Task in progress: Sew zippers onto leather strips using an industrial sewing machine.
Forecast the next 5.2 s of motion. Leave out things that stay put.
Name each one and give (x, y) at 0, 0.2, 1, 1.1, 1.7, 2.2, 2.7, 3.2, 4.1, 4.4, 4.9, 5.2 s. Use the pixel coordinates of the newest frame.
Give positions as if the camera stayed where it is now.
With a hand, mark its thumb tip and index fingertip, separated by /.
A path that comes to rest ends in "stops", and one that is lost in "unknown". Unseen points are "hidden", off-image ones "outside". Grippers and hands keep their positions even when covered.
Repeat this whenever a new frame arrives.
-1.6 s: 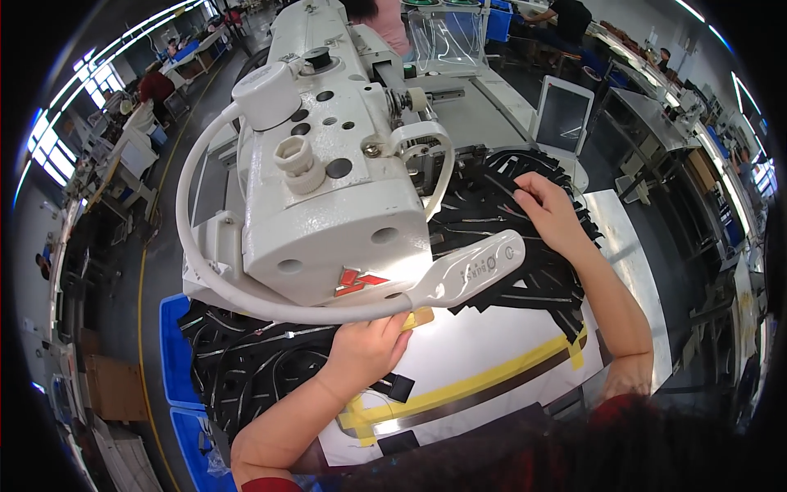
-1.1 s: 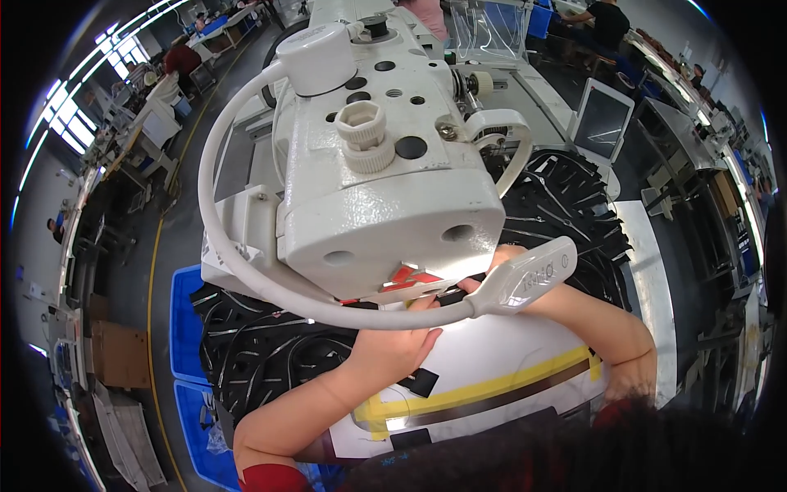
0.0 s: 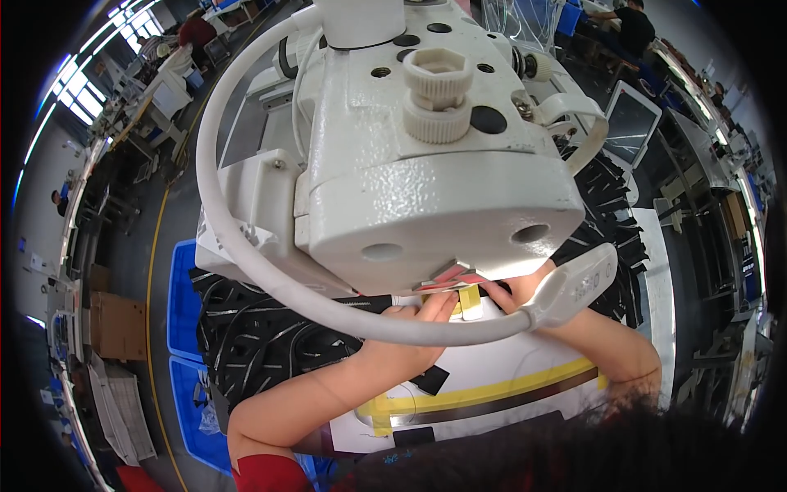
black zipper with metal teeth: (498, 288) (492, 288) (469, 290) (457, 295) (449, 296) (448, 293) hidden hidden (453, 278) (447, 276) (405, 338) (369, 388)
left hand: (440, 328)/(448, 295) (441, 328)/(448, 298) (435, 331)/(443, 294) (434, 334)/(443, 296) (411, 309)/(417, 287) (427, 319)/(436, 300) (432, 316)/(440, 293) (421, 317)/(429, 286) (434, 308)/(435, 291) (437, 312)/(434, 301) (471, 369)/(509, 348) (304, 318)/(316, 305)
right hand: (484, 288)/(474, 266) (479, 308)/(467, 287) (473, 314)/(469, 299) (479, 312)/(472, 295) (465, 308)/(459, 289) (467, 309)/(462, 290) (476, 315)/(469, 290) (461, 306)/(460, 289) (486, 264)/(487, 251) (482, 284)/(473, 276) (493, 407)/(476, 420) (489, 401)/(473, 393)

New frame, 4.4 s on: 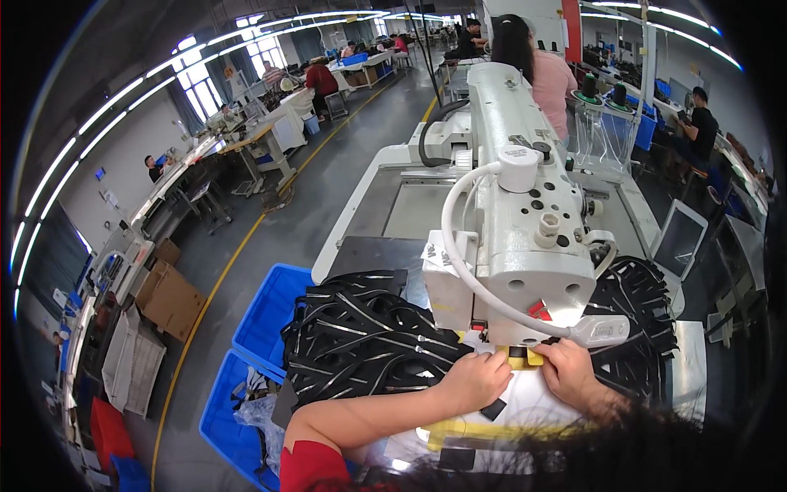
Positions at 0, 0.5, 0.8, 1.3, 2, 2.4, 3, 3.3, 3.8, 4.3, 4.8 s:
black zipper with metal teeth: (519, 352) (479, 385) (444, 411) (377, 315) hidden hidden hidden hidden hidden hidden hidden
small black leather patch: (457, 458) (457, 458) (457, 458) (459, 461) (534, 378) (527, 382) (529, 382) (529, 385) (529, 383) (530, 388) (544, 393)
left hand: (504, 378)/(504, 368) (521, 422)/(557, 405) (421, 342)/(429, 338) (350, 315)/(351, 303) (468, 375)/(469, 366) (513, 387)/(517, 387) (511, 394)/(517, 391) (513, 400)/(518, 394) (509, 394)/(511, 384) (511, 401)/(503, 383) (505, 403)/(520, 393)
right hand: (545, 362)/(540, 354) (526, 464)/(510, 469) (531, 444)/(523, 430) (473, 474)/(447, 467) (535, 384)/(533, 375) (533, 399)/(534, 392) (523, 397)/(534, 395) (523, 395)/(533, 388) (526, 397)/(533, 388) (527, 404)/(531, 397) (540, 402)/(542, 395)

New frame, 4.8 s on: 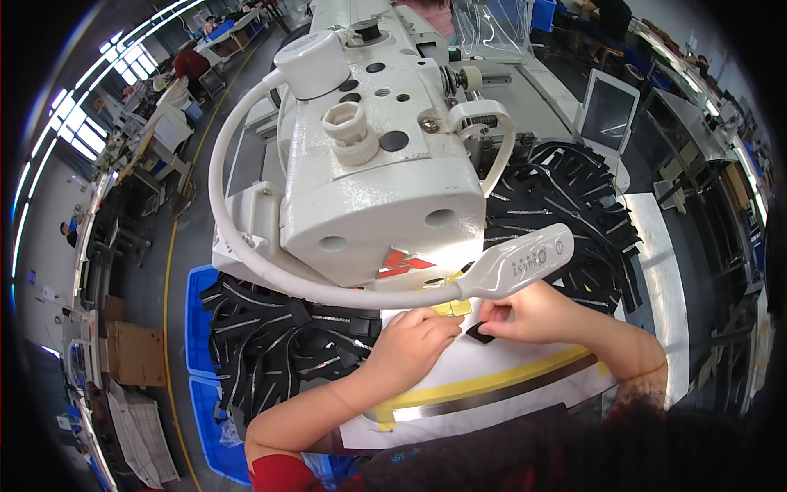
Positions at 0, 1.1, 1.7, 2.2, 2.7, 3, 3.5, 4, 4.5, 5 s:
black zipper with metal teeth: hidden hidden hidden hidden hidden (563, 208) (542, 292) (469, 288) (473, 287) (466, 286)
left hand: (447, 343)/(458, 328) (439, 335)/(438, 300) (446, 331)/(443, 299) (444, 326)/(441, 302) (433, 327)/(438, 301) (433, 325)/(442, 295) (429, 324)/(435, 307) (433, 324)/(442, 301) stops
right hand: (485, 333)/(485, 324) (474, 290)/(466, 283) (458, 310)/(449, 299) (475, 310)/(454, 297) (497, 268)/(494, 254) (572, 215)/(576, 205) (525, 271)/(518, 262) (465, 281)/(456, 241) (471, 275)/(463, 245) (470, 265)/(466, 246)

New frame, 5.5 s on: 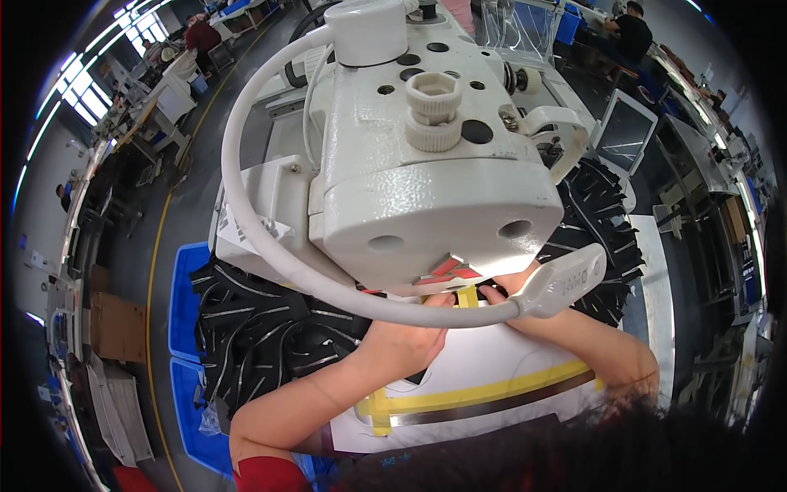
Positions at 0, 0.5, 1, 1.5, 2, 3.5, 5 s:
black zipper with metal teeth: (492, 289) (480, 292) (468, 295) (474, 293) (480, 291) hidden (496, 313)
left hand: (438, 327)/(447, 301) (436, 329)/(446, 301) (430, 332)/(435, 306) (431, 335)/(441, 303) (409, 317)/(415, 294) (431, 329)/(437, 298) (436, 323)/(446, 308)
right hand: (485, 293)/(486, 280) (481, 309)/(467, 292) (467, 322)/(459, 292) (476, 313)/(463, 293) (468, 317)/(457, 296) (469, 319)/(460, 296) (479, 308)/(471, 294)

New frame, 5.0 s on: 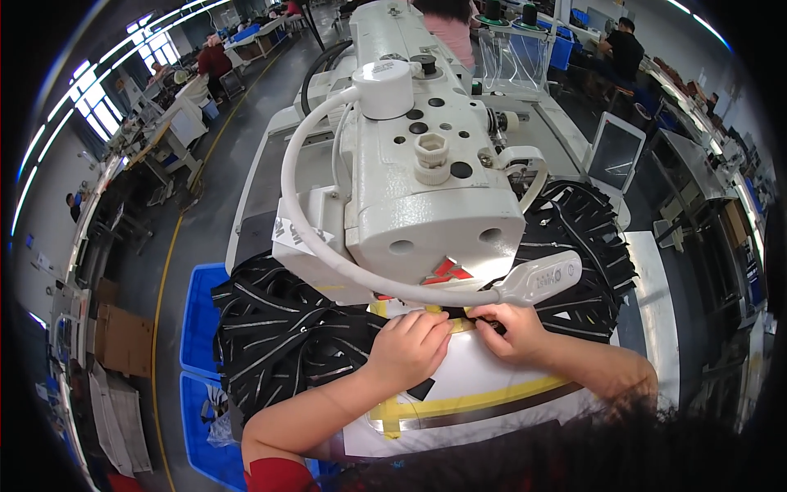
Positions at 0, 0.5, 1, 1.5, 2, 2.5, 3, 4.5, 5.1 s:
small black leather patch: (455, 312) (464, 371) (449, 359) (452, 355) (453, 360) (438, 353) (436, 353) (432, 342) (424, 338)
black zipper with metal teeth: (494, 327) (474, 403) (482, 365) (492, 348) (486, 349) (477, 341) (474, 343) (461, 330) (468, 332)
left hand: (440, 339)/(449, 324) (448, 366)/(470, 349) (449, 368)/(454, 354) (448, 362)/(454, 349) (441, 358)/(454, 350) (443, 360)/(446, 346) (436, 363)/(440, 353) (428, 344)/(433, 330) (429, 341)/(434, 329)
right hand: (479, 324)/(471, 311) (484, 423)/(475, 421) (491, 376)/(486, 380) (471, 361)/(472, 344) (465, 365)/(467, 350) (458, 357)/(460, 342) (460, 358)/(454, 338) (456, 337)/(446, 322) (451, 341)/(452, 333)

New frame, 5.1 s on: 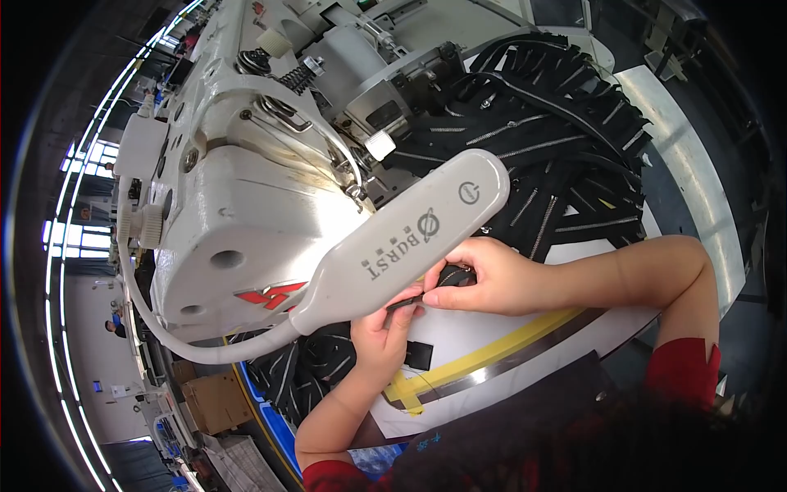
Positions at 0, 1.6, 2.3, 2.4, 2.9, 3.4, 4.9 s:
small black leather patch: (403, 304) (418, 321) (420, 317) (414, 313) (417, 305) (412, 314) (435, 315)
black zipper with metal teeth: (454, 277) (526, 307) (460, 288) (519, 311) (522, 309) (521, 309) (465, 291)
left hand: (414, 303)/(415, 287) (420, 313)/(421, 308) (419, 311)/(419, 304) (418, 310)/(416, 300) (415, 304)/(417, 295) (419, 309)/(416, 300) (423, 311)/(422, 306)
right hand: (430, 300)/(433, 286) (429, 315)/(436, 313) (428, 317)/(438, 312) (425, 311)/(435, 309) (422, 296)/(429, 300) (424, 307)/(433, 303) (444, 316)/(436, 289)

